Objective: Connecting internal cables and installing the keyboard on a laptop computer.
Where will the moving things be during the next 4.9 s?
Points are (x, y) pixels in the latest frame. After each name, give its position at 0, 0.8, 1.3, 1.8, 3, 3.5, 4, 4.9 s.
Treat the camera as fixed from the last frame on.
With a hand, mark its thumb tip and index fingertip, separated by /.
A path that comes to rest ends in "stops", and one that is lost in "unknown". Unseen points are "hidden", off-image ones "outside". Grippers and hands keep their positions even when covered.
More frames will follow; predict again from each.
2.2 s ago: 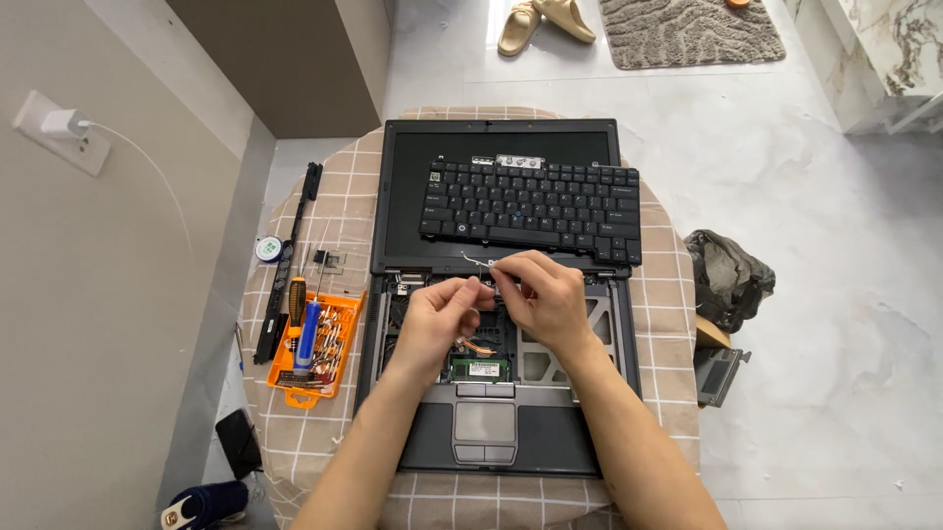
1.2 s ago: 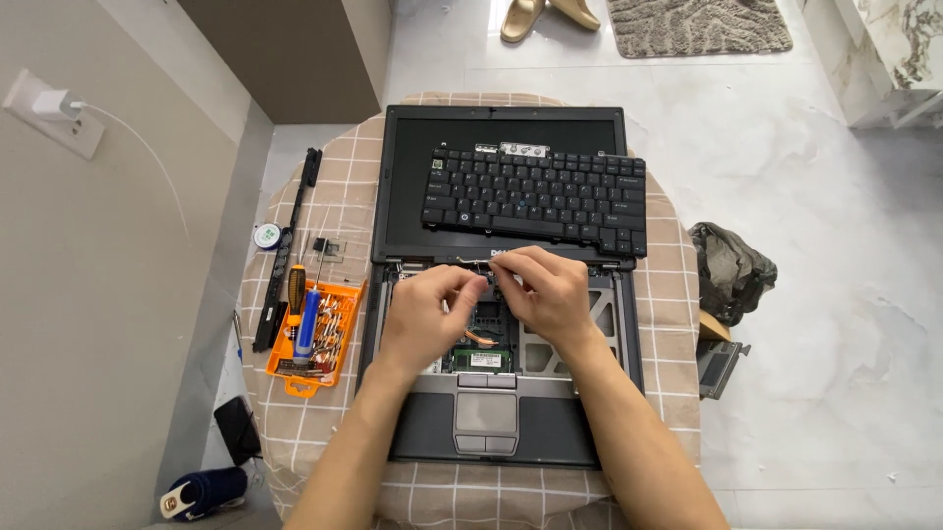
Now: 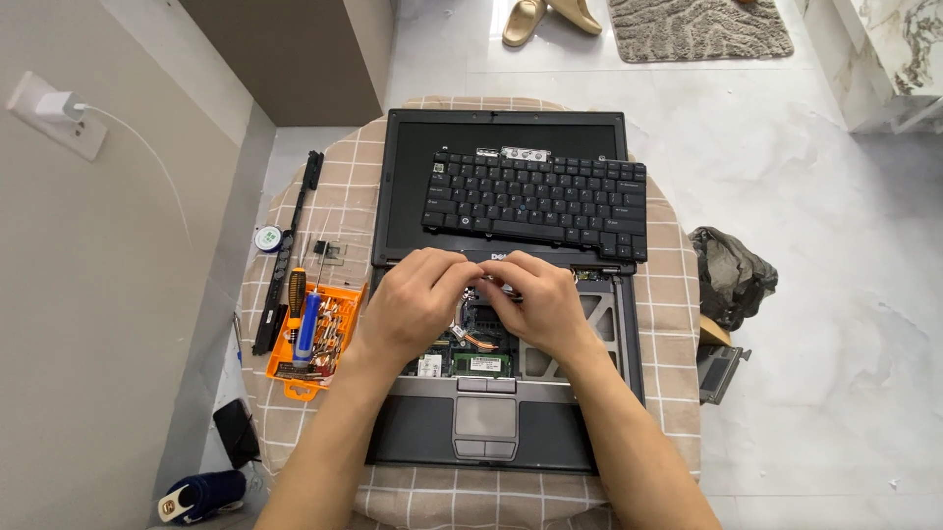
thin white internal laptop cable: (485, 277) (502, 270) (499, 274) (497, 274) (483, 282) (478, 287) (479, 277) (494, 273)
left hand: (476, 269)/(476, 269) (488, 263)/(472, 280) (482, 268)/(472, 293) (485, 274)/(469, 296) (467, 262)/(468, 295) (470, 271)/(454, 284) (462, 276)/(461, 303) (481, 285)/(463, 313)
right hand: (483, 277)/(478, 274) (519, 273)/(508, 297) (512, 266)/(500, 283) (506, 265)/(506, 264) (486, 285)/(486, 287) (490, 285)/(487, 284) (490, 277)/(487, 285) (505, 262)/(502, 263)

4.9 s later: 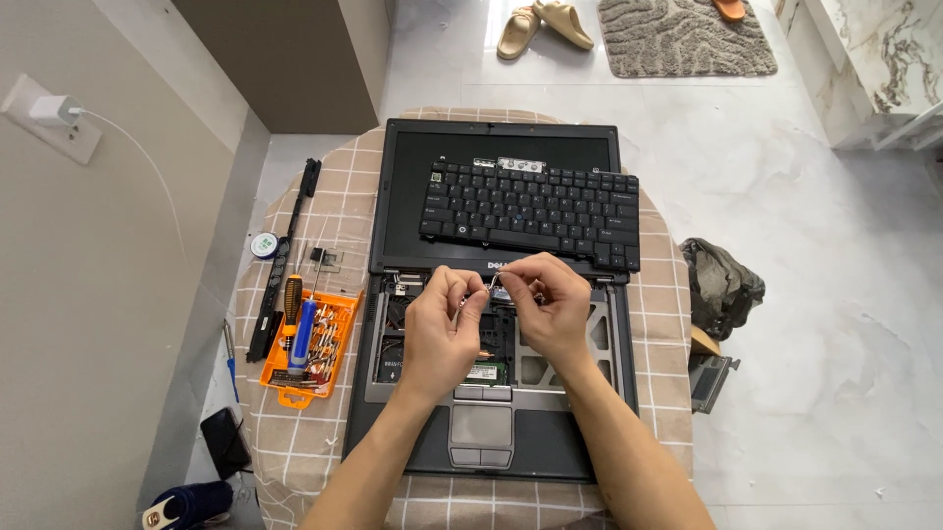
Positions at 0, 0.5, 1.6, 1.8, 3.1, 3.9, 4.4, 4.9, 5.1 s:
thin white internal laptop cable: (494, 280) (488, 291) (506, 292) (518, 276) (531, 269) (523, 272) stops
left hand: (481, 291)/(463, 318) (483, 283)/(483, 299) (500, 257)/(509, 264) (503, 252)/(508, 258) (329, 273)/(327, 271) (331, 278)/(338, 273) (495, 273)/(498, 259) (504, 269)/(502, 259) (505, 271)/(503, 258)
right hand: (504, 269)/(502, 270) (496, 280)/(490, 289) (513, 291)/(517, 293) (529, 280)/(529, 278) (541, 270)/(506, 273) (527, 271)/(508, 270) (519, 287)/(515, 273) (518, 297)/(526, 286) (518, 294)/(526, 280)

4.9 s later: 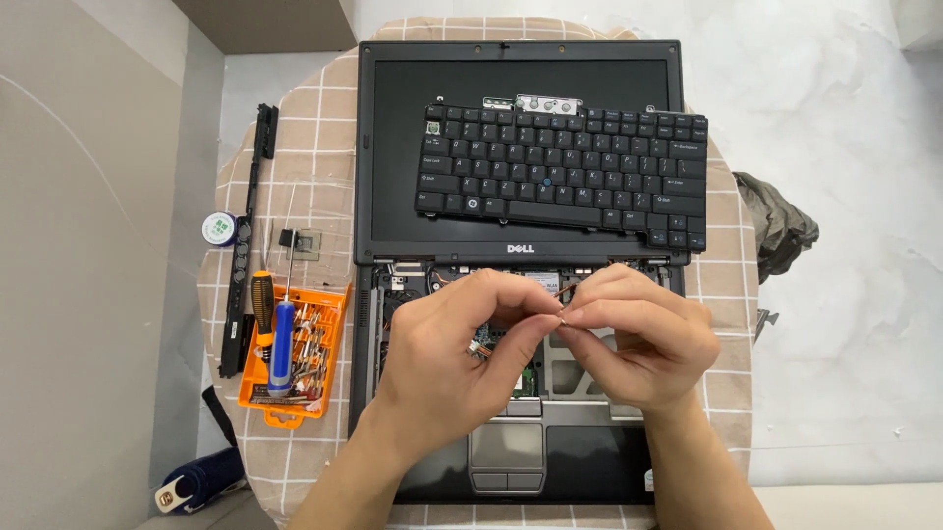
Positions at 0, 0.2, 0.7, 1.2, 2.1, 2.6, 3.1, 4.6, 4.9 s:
thin white internal laptop cable: (563, 318) (563, 314) (565, 320) (559, 331) (564, 333) (565, 332) (549, 303) (549, 331) (556, 338)
left hand: (546, 320)/(544, 311) (546, 320)/(545, 306) (541, 348)/(535, 343) (539, 333)/(521, 298) (554, 337)/(532, 294) (562, 343)/(554, 315) (548, 301)/(532, 300) (544, 325)/(505, 332) (546, 322)/(520, 362)
right hand: (558, 331)/(573, 324) (557, 325)/(571, 314) (567, 322)/(578, 318) (556, 326)/(568, 339) (571, 336)/(634, 349) (586, 338)/(637, 301) (554, 311)/(605, 290) (551, 309)/(554, 325) (554, 307)/(561, 331)

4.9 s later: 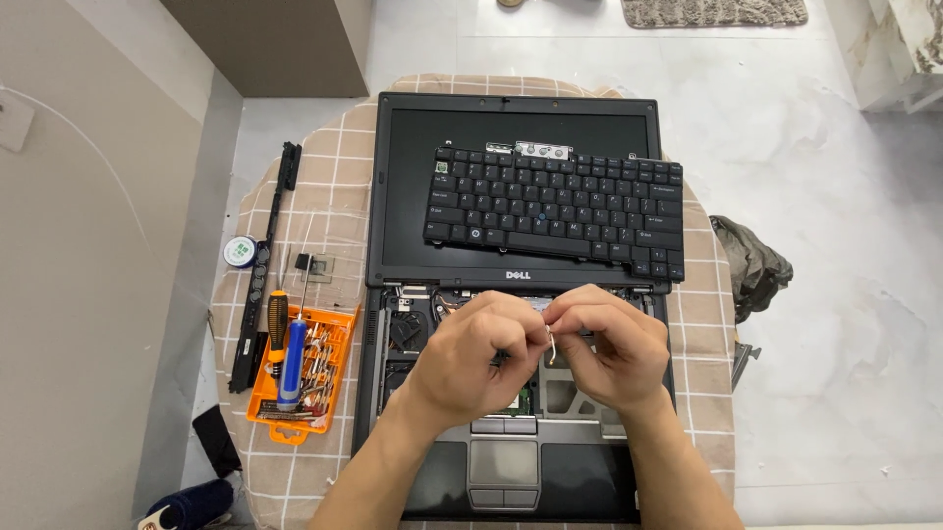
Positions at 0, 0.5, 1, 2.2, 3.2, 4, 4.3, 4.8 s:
thin white internal laptop cable: (551, 343) (549, 331) (544, 336) (548, 339) (549, 348) (545, 306) (539, 299) (533, 300)
left hand: (542, 328)/(521, 359) (544, 325)/(528, 367) (546, 327)/(515, 333) (539, 330)/(524, 344) (548, 337)/(540, 355) (538, 315)/(502, 298) (527, 306)/(497, 297) (520, 301)/(490, 294)
right hand: (549, 319)/(555, 339) (556, 331)/(580, 336) (558, 336)/(612, 330) (550, 333)/(605, 368) (548, 363)/(605, 356) (554, 316)/(608, 355) (543, 322)/(586, 358) (546, 317)/(565, 360)

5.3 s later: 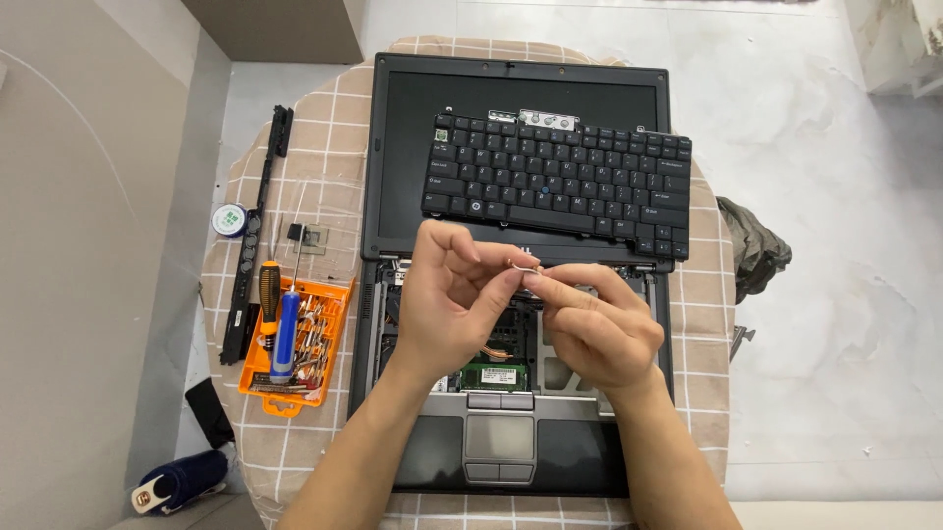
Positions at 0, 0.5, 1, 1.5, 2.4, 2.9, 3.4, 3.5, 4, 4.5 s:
thin white internal laptop cable: (528, 269) (525, 273) (524, 286) (524, 301) (494, 317) (516, 358) (514, 352) (503, 342) (499, 349) (492, 364)
left hand: (513, 270)/(478, 260) (514, 270)/(479, 267) (509, 265)/(489, 288) (533, 278)/(480, 283) (295, 316)/(285, 299) (464, 391)/(474, 356) (475, 360)/(491, 363) (460, 351)/(479, 348) (476, 351)/(473, 361) (476, 352)/(463, 354)
right hand: (547, 283)/(551, 327) (552, 287)/(569, 335) (535, 287)/(534, 296) (531, 296)/(532, 299) (504, 311)/(505, 317) (550, 343)/(546, 346) (551, 330)/(550, 333) (541, 325)/(543, 331) (536, 328)/(518, 339) (504, 361)/(513, 344)

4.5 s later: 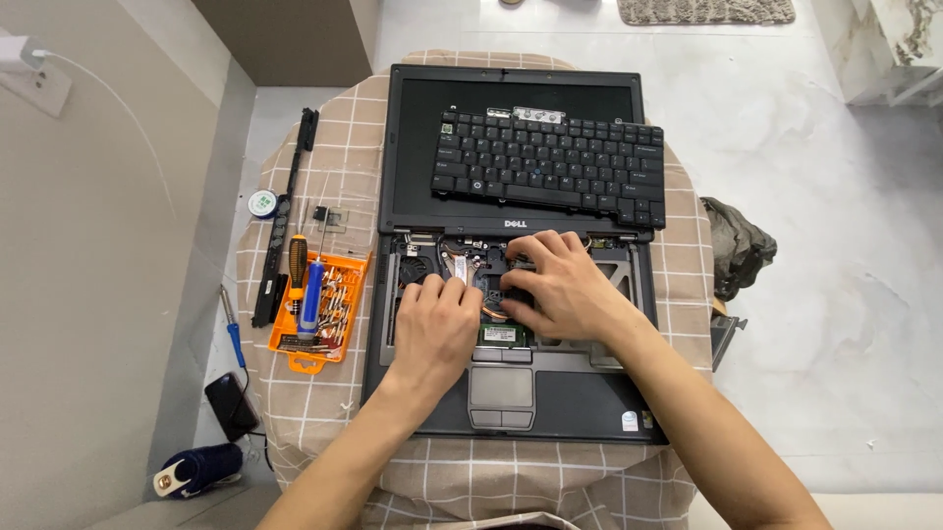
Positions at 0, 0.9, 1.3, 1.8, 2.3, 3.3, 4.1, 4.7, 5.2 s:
thin white internal laptop cable: (494, 308) (518, 295) (504, 312) (507, 304) (531, 277) (541, 279) (526, 297) (518, 277) (528, 271)
left hand: (480, 297)/(469, 301) (504, 315)/(497, 314) (490, 311)/(485, 310) (507, 317)/(504, 323) (520, 323)/(512, 328) (521, 345)/(521, 340) (505, 340)/(524, 333) (499, 276)/(516, 274) (514, 261)/(509, 259)
right hand: (504, 303)/(512, 291) (520, 290)/(515, 289) (515, 309)/(525, 290) (514, 311)/(526, 292) (556, 269)/(542, 267) (590, 240)/(578, 245) (531, 300)/(526, 290) (522, 305)/(524, 294) (524, 304)/(524, 294)

